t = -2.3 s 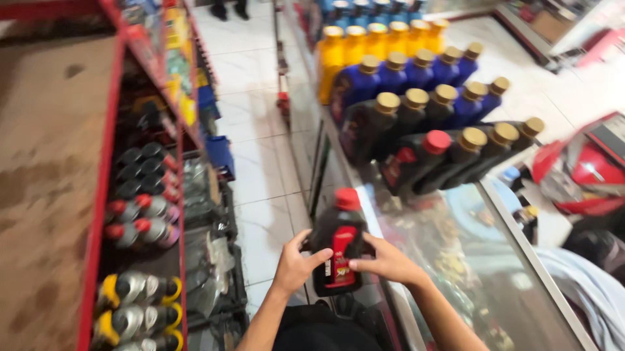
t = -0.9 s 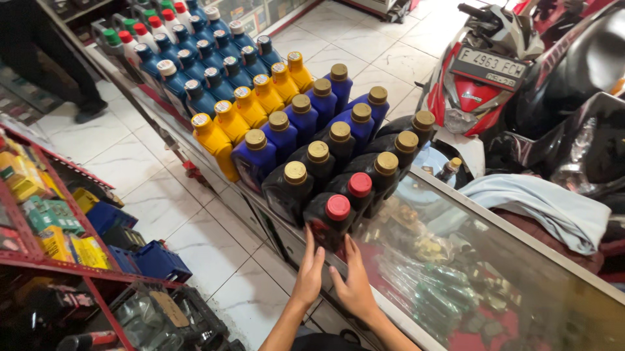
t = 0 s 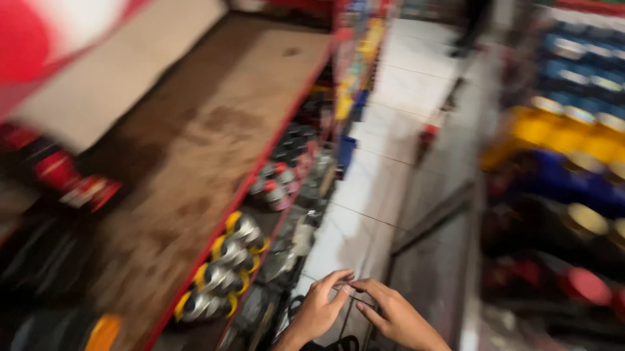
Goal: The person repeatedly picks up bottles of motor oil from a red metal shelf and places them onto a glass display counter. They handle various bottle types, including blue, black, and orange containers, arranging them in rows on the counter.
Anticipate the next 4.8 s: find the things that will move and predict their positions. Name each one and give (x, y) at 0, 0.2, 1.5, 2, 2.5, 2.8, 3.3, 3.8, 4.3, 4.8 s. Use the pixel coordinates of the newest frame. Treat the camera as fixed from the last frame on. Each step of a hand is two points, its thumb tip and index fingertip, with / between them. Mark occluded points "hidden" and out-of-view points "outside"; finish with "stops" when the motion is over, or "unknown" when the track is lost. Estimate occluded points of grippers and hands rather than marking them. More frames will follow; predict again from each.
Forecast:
black oil bottle with red cap and red label: (59, 171) (59, 171) (146, 169) (308, 218) outside outside outside outside outside outside
left hand: (349, 288)/(351, 271) (292, 278)/(292, 260) (166, 234)/(123, 216) (309, 254)/(284, 213) outside/(463, 336) outside outside outside outside outside
right hand: (358, 306)/(352, 284) (314, 288)/(306, 271) (143, 129)/(153, 114) (310, 223)/(332, 194) outside outside outside outside outside outside

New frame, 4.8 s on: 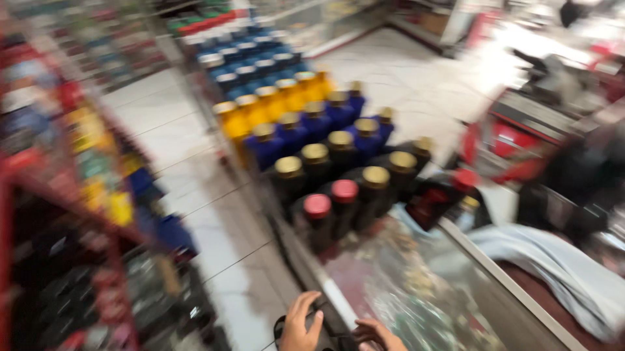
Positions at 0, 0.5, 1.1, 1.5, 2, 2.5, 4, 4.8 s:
black oil bottle with red cap and white label: hidden hidden hidden hidden outside outside (343, 319) (402, 247)
left hand: (320, 313)/(318, 294) outside outside outside outside outside (340, 321)/(325, 298) (375, 257)/(378, 225)
right hand: (361, 343)/(358, 321) outside outside outside outside outside (356, 325)/(358, 295) (393, 273)/(410, 262)

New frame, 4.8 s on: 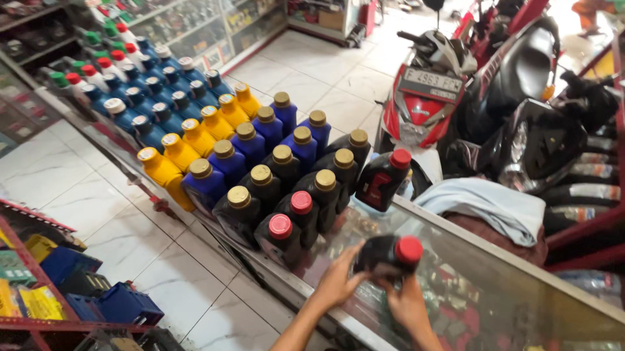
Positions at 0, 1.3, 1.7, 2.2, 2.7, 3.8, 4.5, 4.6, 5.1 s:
black oil bottle with red cap and white label: (387, 259) (375, 159) stops
black oil bottle with red cap and red label: hidden hidden hidden outside outside outside outside outside (366, 292)
left hand: (365, 277)/(356, 243) (347, 266)/(338, 241) (309, 320)/(300, 303) outside outside outside outside outside (361, 323)/(346, 278)
right hand: (384, 283)/(396, 266) (393, 312)/(389, 294) (356, 328)/(345, 306) outside outside outside outside outside/(306, 345) (375, 318)/(374, 290)

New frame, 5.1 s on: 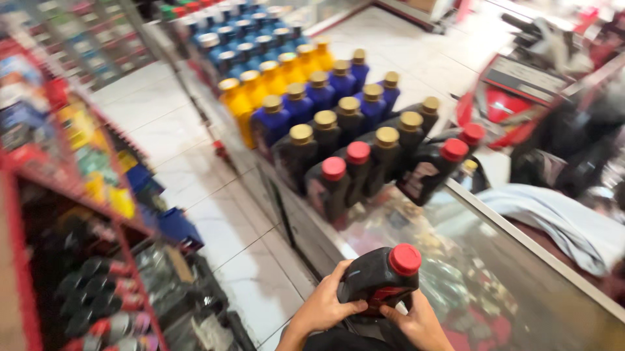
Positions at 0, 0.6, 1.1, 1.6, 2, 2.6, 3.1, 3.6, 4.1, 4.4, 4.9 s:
black oil bottle with red cap and red label: (379, 281) (397, 230) (405, 171) stops
black oil bottle with red cap and white label: hidden hidden hidden hidden hidden hidden hidden hidden outside outside (323, 283)
left hand: (367, 307)/(363, 262) (372, 248)/(375, 210) (368, 233)/(368, 204) (362, 227)/(367, 216) (307, 266)/(304, 253) (221, 331)/(216, 321) outside outside outside outside (324, 291)/(307, 270)
right hand: (382, 310)/(388, 283) (392, 261)/(404, 251) (399, 202)/(420, 196) (407, 278)/(413, 262) (382, 292)/(381, 276) (246, 305)/(244, 302) outside outside outside outside/(183, 313) (346, 293)/(347, 251)

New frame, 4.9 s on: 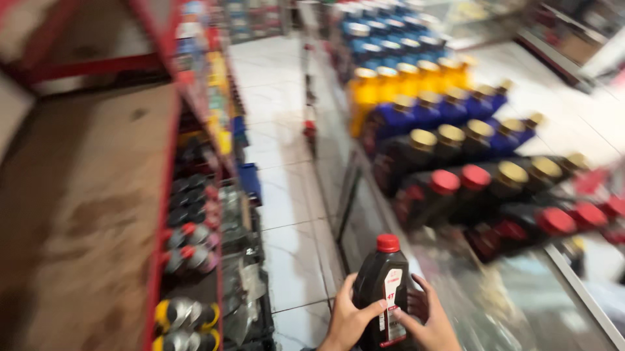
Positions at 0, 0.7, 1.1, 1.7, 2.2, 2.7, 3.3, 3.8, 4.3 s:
black oil bottle with red cap and white label: (382, 295) (477, 309) (484, 251) (490, 236) stops
black oil bottle with red cap and red label: outside outside outside outside outside outside outside outside (210, 313)
left hand: (383, 304)/(372, 276) (459, 306)/(480, 270) (458, 282)/(455, 244) (455, 278)/(455, 252) (368, 277)/(367, 264) (228, 340)/(220, 321) outside outside (230, 332)/(216, 302)
right hand: (395, 317)/(410, 279) (456, 331)/(475, 321) (462, 272)/(500, 274) (455, 292)/(472, 282) (403, 281)/(399, 271) (256, 308)/(248, 302) outside outside outside/(273, 295)

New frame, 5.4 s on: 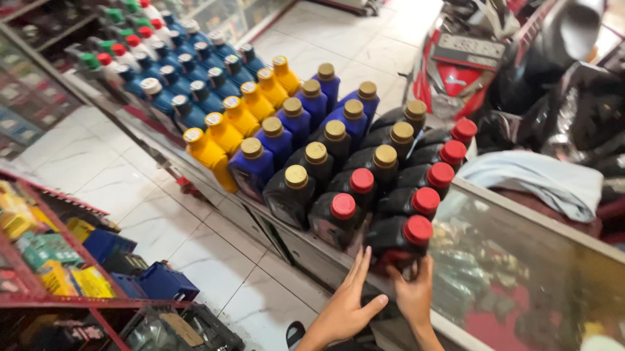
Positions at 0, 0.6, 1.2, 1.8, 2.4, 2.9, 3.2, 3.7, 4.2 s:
black oil bottle with red cap and red label: (397, 242) (377, 226) (377, 226) hidden hidden hidden hidden hidden hidden
left hand: (383, 297)/(364, 248) (374, 273)/(359, 239) (344, 302)/(340, 288) outside outside outside outside outside outside
right hand: (387, 267)/(405, 253) (373, 276)/(397, 249) (358, 301)/(351, 285) (299, 330)/(292, 323) outside outside outside outside outside

